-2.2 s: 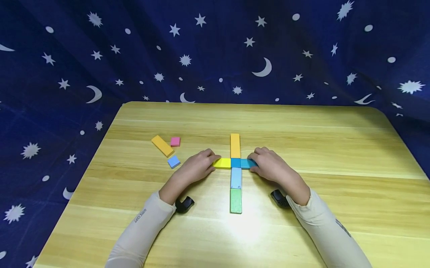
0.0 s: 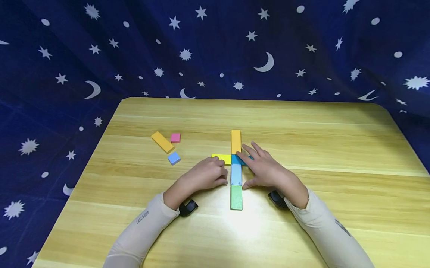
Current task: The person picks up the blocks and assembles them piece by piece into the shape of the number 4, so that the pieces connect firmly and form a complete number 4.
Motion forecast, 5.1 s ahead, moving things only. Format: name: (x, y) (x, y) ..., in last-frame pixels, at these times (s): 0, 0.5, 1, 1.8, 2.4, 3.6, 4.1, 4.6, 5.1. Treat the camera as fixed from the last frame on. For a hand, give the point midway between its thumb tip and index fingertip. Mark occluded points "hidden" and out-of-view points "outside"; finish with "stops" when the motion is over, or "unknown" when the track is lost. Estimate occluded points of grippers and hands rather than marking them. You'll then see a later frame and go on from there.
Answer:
left hand: (231, 184) (232, 189) (232, 189) (230, 183) (226, 176) (214, 162) (201, 152) (173, 158) (180, 162)
right hand: (245, 170) (243, 172) (242, 175) (241, 171) (237, 173) (243, 155) stops

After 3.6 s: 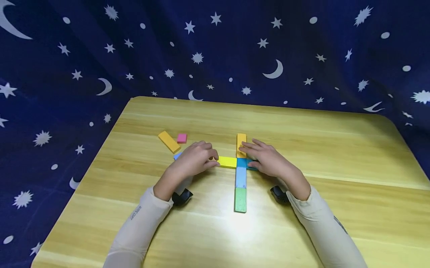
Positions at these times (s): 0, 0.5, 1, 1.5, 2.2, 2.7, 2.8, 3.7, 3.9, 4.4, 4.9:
small light blue square block: (177, 156) (177, 156) (177, 156) (181, 159) (198, 159) (205, 161) (204, 161) (207, 160) stops
left hand: (222, 164) (209, 153) (181, 158) (187, 162) (203, 161) (210, 163) (211, 164) (213, 161) stops

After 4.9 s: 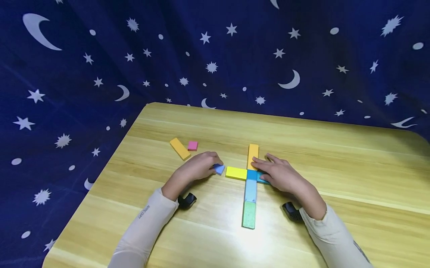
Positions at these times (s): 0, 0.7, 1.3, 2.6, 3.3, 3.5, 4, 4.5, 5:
long orange rectangular block: (179, 149) (179, 149) (179, 149) (179, 149) (182, 148) (186, 145) (206, 145) (217, 144) (223, 147)
left hand: (224, 171) (225, 171) (225, 171) (208, 152) (188, 148) (192, 146) (213, 147) (226, 149) (231, 153)

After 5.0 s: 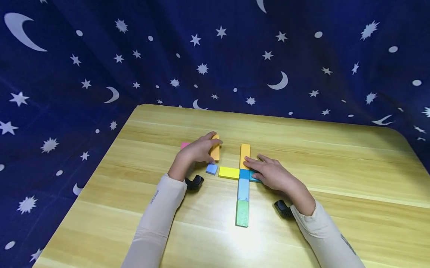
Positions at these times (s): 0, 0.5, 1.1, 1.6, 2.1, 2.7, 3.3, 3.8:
left hand: (224, 153) (223, 154) (224, 168) (221, 169) (223, 168) (223, 162) stops

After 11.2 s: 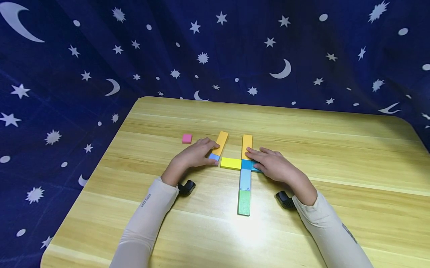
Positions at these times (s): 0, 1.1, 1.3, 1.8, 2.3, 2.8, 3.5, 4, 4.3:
small pink square block: (187, 138) (189, 138) (190, 138) (196, 137) (211, 125) (209, 128) (232, 128) stops
left hand: (223, 156) (208, 139) (196, 135) (200, 137) (214, 128) (216, 134) (235, 130) stops

